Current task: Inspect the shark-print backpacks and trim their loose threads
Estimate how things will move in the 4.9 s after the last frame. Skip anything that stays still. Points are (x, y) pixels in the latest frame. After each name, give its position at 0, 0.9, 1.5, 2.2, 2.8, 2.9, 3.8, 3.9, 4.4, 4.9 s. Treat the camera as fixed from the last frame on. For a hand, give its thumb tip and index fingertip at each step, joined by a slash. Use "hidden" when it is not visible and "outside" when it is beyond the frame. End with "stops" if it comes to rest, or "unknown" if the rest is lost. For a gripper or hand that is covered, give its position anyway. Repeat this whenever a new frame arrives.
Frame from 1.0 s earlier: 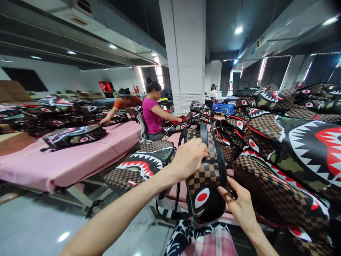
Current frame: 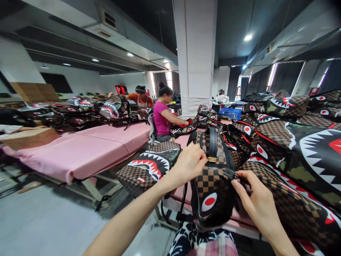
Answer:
checkered shark-print backpack: (212, 181) (213, 181) (212, 180) (212, 180) (218, 182) (223, 190) (219, 194) (219, 194) (214, 196) (215, 197)
small black thread snips: (238, 179) (221, 170) (217, 166) (215, 168) (304, 200) (294, 200) (252, 173) (253, 174) (224, 175) (226, 177)
left hand: (204, 158)/(204, 163) (209, 157)/(208, 163) (209, 158)/(208, 164) (205, 125)/(207, 127) (226, 109)/(213, 120) (229, 115)/(216, 125) (229, 126)/(220, 138) stops
right hand: (237, 182)/(236, 175) (228, 173)/(225, 169) (224, 169)/(221, 167) (223, 171)/(221, 171) (284, 189)/(277, 185) (276, 188)/(269, 185) (249, 170)/(245, 171) (249, 172)/(246, 168) (230, 177)/(231, 175) (233, 178)/(234, 177)

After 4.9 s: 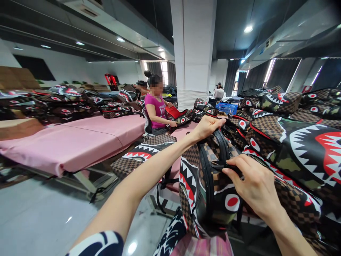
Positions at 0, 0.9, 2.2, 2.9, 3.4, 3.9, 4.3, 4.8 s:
checkered shark-print backpack: (210, 185) (211, 186) (207, 191) (204, 214) (200, 211) (201, 210) stops
small black thread snips: (221, 166) (219, 171) (232, 176) (218, 225) (215, 225) (224, 219) (219, 238) outside
left hand: (225, 120)/(215, 131) (226, 121)/(215, 132) (204, 170)/(197, 176) (207, 183)/(198, 183) (214, 201)/(228, 188) (211, 202)/(216, 194) (198, 230)/(198, 218) (190, 230)/(196, 233)
right hand: (227, 167)/(228, 166) (227, 172)/(225, 172) (224, 174)/(224, 173) (225, 224)/(215, 219) (220, 226)/(210, 224) (219, 228)/(218, 222) (217, 228)/(213, 234) (218, 241)/(211, 244)

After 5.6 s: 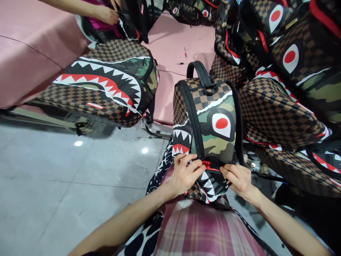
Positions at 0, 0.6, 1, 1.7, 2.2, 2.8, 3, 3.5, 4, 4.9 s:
checkered shark-print backpack: (206, 139) (207, 141) (208, 139) (207, 139) (206, 137) (206, 139) (205, 138) (207, 143) (202, 143) (202, 129)
small black thread snips: (228, 183) (237, 187) (240, 178) (216, 154) (216, 153) (227, 200) (225, 178) (237, 157) (229, 155) (225, 161)
left hand: (197, 167)/(204, 167) (198, 171)/(205, 172) (198, 172)/(208, 172) (201, 174)/(209, 173) (201, 174)/(209, 173) (197, 178)/(205, 176) (199, 170)/(208, 165) (211, 125)/(212, 123) (220, 128)/(218, 134) unknown
right hand: (226, 172)/(220, 171) (225, 181)/(223, 183) (235, 174)/(229, 161) (225, 163)/(225, 165) (225, 161)/(226, 166) (225, 184)/(221, 183) (223, 167)/(221, 168) (235, 153)/(232, 150) (227, 153)/(223, 148) (227, 153)/(225, 147)

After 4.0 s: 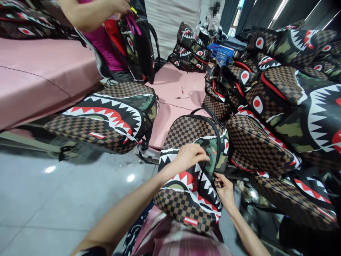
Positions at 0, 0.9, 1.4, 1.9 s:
checkered shark-print backpack: (193, 172) (193, 158) (199, 159) (212, 161)
small black thread snips: (219, 183) (215, 191) (255, 201) outside

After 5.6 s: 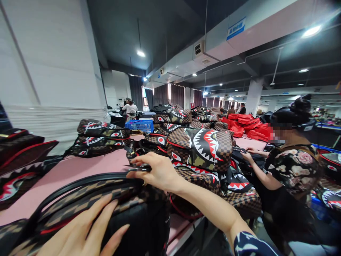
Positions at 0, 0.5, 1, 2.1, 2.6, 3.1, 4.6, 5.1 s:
checkered shark-print backpack: (107, 220) outside outside outside outside outside (91, 250) outside
small black thread snips: (137, 169) (136, 170) (100, 163) (98, 176) (85, 171) (85, 182) (116, 171) (93, 170)
right hand: (127, 180)/(127, 172) (114, 181)/(116, 185) (91, 188)/(88, 187) (79, 195)/(89, 194) (66, 191)/(84, 192) (67, 202)/(86, 200) (110, 181)/(106, 172) (98, 181)/(101, 186)

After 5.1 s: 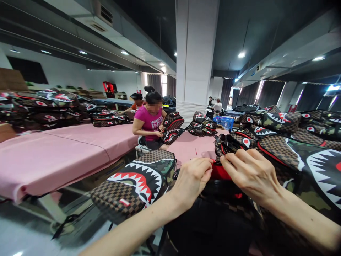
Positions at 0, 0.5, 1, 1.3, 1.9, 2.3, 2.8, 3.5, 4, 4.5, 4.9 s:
checkered shark-print backpack: (216, 212) (209, 211) (212, 214) (213, 216) (213, 221) (204, 224) (209, 225) (213, 232) (218, 245) (223, 240) (220, 252)
small black thread snips: (225, 151) (232, 186) (232, 171) (229, 183) (221, 218) (217, 227) hidden hidden hidden hidden hidden
left hand: (210, 169)/(216, 169) (205, 155)/(206, 159) (200, 177)/(205, 175) (193, 200)/(193, 193) (193, 199)/(198, 204) (192, 199)/(199, 190) (186, 202)/(191, 205) (187, 194)/(183, 205) (191, 197)/(189, 206) (190, 201)/(192, 207) (195, 204)/(195, 209)
right hand: (228, 161)/(225, 165) (230, 173)/(223, 167) (228, 172)/(218, 162) (226, 172)/(217, 163) (228, 198)/(217, 189) (228, 204)/(208, 199) (209, 212)/(205, 213) (207, 233)/(207, 238) (208, 243)/(207, 241) (213, 241)/(207, 237) (218, 245)/(205, 235)

